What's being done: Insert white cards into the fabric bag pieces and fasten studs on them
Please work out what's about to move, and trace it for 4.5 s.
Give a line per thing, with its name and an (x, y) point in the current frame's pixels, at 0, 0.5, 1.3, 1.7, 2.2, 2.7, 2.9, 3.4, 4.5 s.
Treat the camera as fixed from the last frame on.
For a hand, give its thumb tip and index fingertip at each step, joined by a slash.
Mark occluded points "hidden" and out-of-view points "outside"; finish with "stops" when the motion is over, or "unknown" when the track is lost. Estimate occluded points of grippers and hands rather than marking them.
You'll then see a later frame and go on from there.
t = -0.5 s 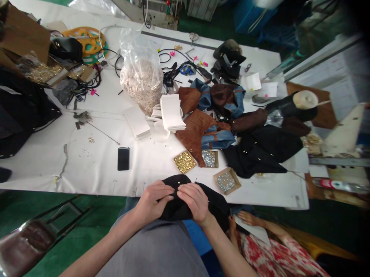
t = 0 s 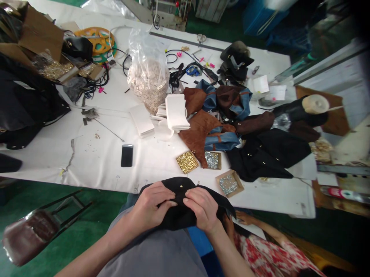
black fabric bag piece with blue lining: (179, 205) (179, 209) (180, 210) (181, 211) (181, 210) (179, 209) (177, 202) (161, 191) (163, 189)
left hand: (174, 199)/(179, 200) (174, 202)/(179, 205) (174, 203)/(180, 208) (174, 206)/(175, 215) (175, 207)/(174, 219) (175, 204)/(175, 211) (174, 193)/(170, 191) (133, 157)/(121, 152) (137, 153)/(126, 150)
right hand: (192, 204)/(184, 201) (193, 211)/(183, 204) (195, 213)/(186, 210) (191, 219)/(186, 214) (190, 217)/(185, 212) (185, 213)/(185, 212) (183, 200)/(183, 198) (177, 192)/(173, 189) (174, 193)/(171, 187)

